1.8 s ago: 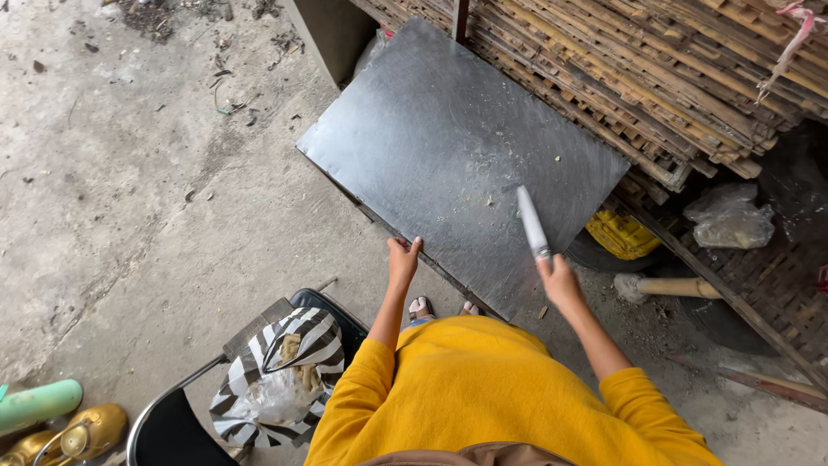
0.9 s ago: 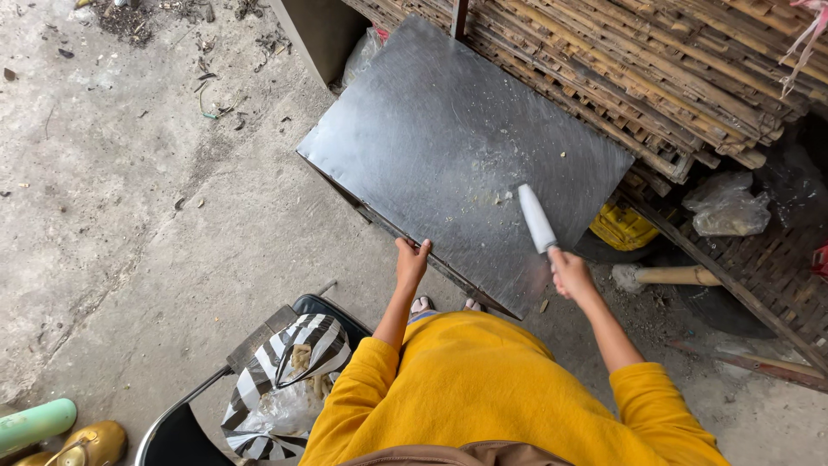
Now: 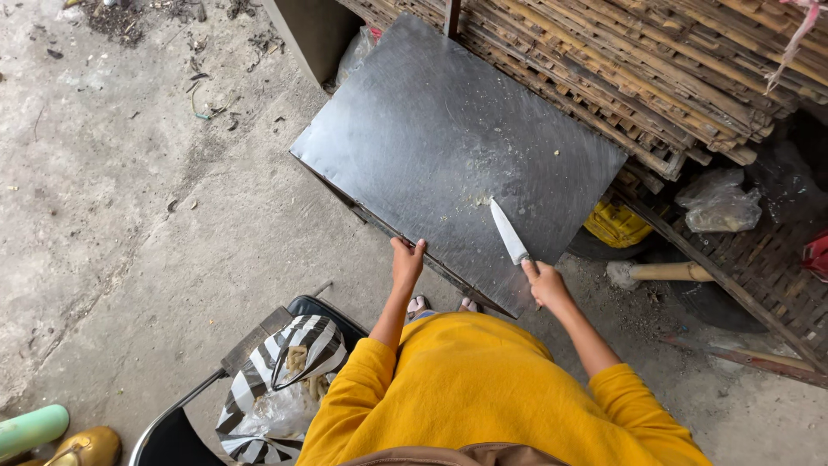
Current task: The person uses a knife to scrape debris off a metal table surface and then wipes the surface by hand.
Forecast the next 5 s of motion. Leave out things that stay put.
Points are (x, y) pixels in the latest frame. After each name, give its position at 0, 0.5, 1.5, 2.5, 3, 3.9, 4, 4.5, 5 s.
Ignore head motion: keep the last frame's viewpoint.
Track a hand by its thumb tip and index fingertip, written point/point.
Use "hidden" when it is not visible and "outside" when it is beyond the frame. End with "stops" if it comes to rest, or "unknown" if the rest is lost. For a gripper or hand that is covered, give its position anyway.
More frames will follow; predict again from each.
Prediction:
kitchen knife with steel blade: (512, 238) (517, 226) (545, 207) (520, 203) (524, 187) (519, 165) (502, 179) (492, 192) (498, 187)
left hand: (423, 238)/(405, 242) (382, 188)/(351, 197) stops
right hand: (527, 259)/(530, 277) (531, 253)/(543, 249) (532, 241)/(538, 258) (525, 233)/(538, 245) (532, 210)/(544, 219) (522, 195)/(535, 205) (516, 198)/(531, 203) (511, 205)/(527, 210) (512, 212)/(528, 218)

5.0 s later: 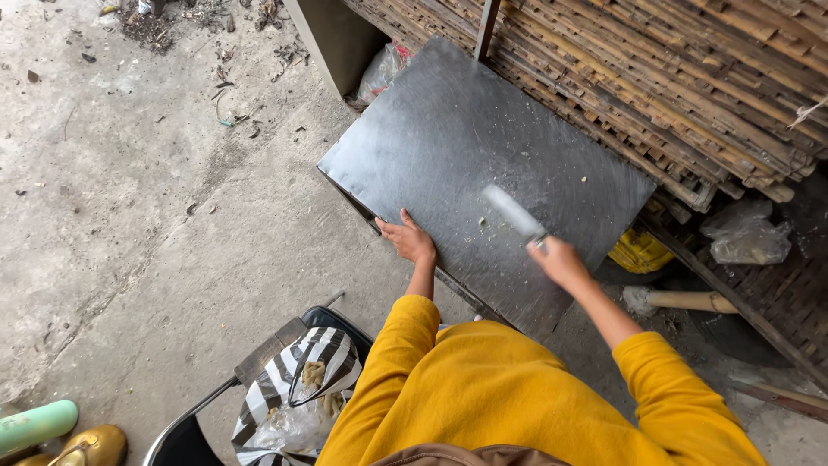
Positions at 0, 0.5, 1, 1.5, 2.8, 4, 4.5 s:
kitchen knife with steel blade: (519, 217) (531, 223) (534, 225) (554, 250) (527, 281) (523, 281) (518, 280)
right hand: (533, 244)/(548, 249) (537, 251)/(549, 260) (541, 259)/(553, 269) (547, 280)/(559, 291) (539, 324)/(542, 307) (528, 313)/(531, 296) (524, 316)/(528, 298)

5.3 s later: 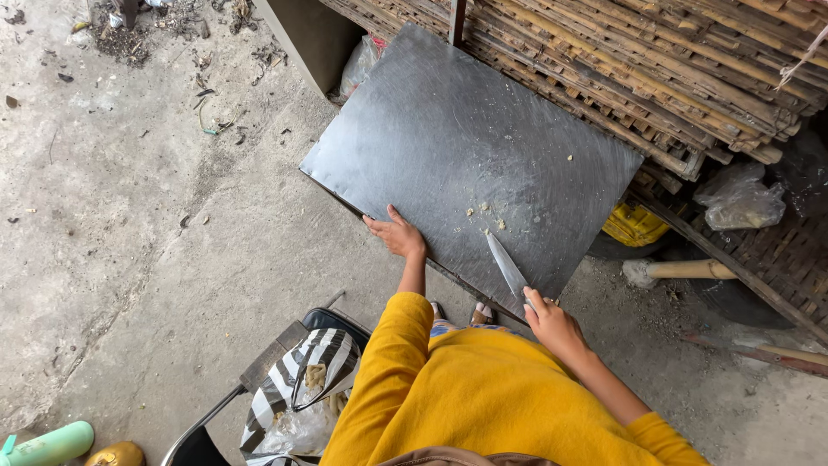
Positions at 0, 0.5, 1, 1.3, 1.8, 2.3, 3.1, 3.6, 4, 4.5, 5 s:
kitchen knife with steel blade: (511, 271) (511, 266) (512, 263) (510, 244) (524, 247) (537, 265) (532, 264) (529, 269) (530, 272) (531, 263) (545, 248)
right hand: (526, 305)/(525, 286) (524, 301)/(525, 283) (523, 298)/(524, 281) (522, 289)/(526, 274) (534, 290)/(538, 275) (540, 297)/(544, 281) (540, 300)/(544, 284) (534, 296)/(537, 279) (534, 303)/(538, 286) (540, 293)/(549, 282) (553, 284)/(555, 281)

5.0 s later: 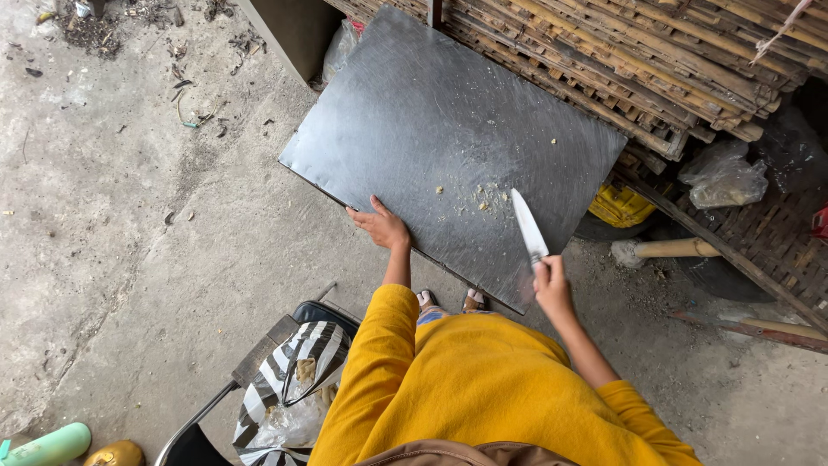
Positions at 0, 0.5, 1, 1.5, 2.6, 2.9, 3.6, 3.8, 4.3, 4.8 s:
kitchen knife with steel blade: (532, 233) (524, 242) (540, 232) (510, 251) (526, 226) (531, 222) (512, 221) (554, 195) (503, 216) (487, 214)
right hand: (539, 269)/(542, 266) (540, 270)/(544, 270) (537, 272)/(539, 273) (536, 276)/(539, 277) (535, 269)/(537, 270) (536, 260)/(539, 260) (537, 247)/(540, 246) (563, 232)/(565, 232) (523, 243)/(525, 241) (509, 235)/(515, 233)

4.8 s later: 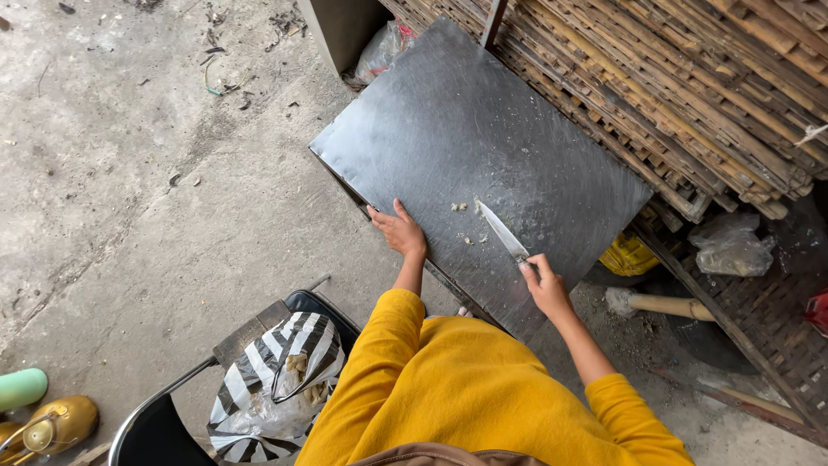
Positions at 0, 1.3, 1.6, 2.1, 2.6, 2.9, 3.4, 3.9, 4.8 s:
kitchen knife with steel blade: (507, 238) (540, 128) (525, 174) (500, 253) (482, 234) (507, 238) (496, 256) (501, 250) (508, 270)
left hand: (397, 198)/(366, 207) (401, 200)/(370, 207) (397, 201)/(370, 207) (363, 246)/(366, 240) (378, 271)/(375, 269) (394, 225)/(370, 222) (397, 211)/(371, 213) stops
right hand: (526, 263)/(531, 261) (544, 151)/(558, 148) (497, 254)/(505, 238) (504, 289)/(514, 281) (491, 266)/(503, 252) (510, 270)/(518, 253) (507, 302)/(511, 281) (513, 303)/(517, 284) (516, 317)/(521, 300)

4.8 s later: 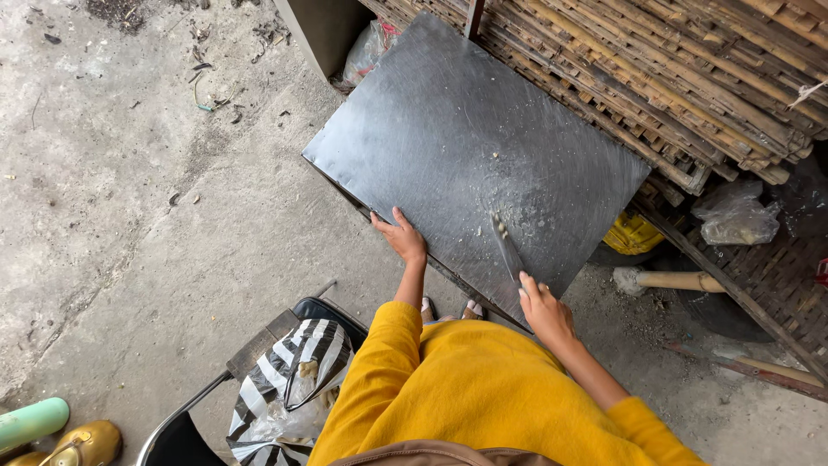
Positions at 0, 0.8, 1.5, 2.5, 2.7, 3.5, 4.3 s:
kitchen knife with steel blade: (510, 254) (517, 260) (519, 262) (512, 245) (522, 258) (526, 244) (574, 209)
left hand: (395, 208)/(370, 213) (395, 209)/(370, 213) (393, 207)/(368, 211) (388, 207)/(364, 211) (389, 208)/(364, 213) (388, 210)/(364, 214) (420, 233)/(424, 245)
right hand: (524, 300)/(526, 282) (529, 300)/(530, 290) (521, 285)/(525, 277) (525, 286)/(529, 278) (526, 286)/(530, 277) (540, 279)/(545, 263) (600, 228)/(595, 217)

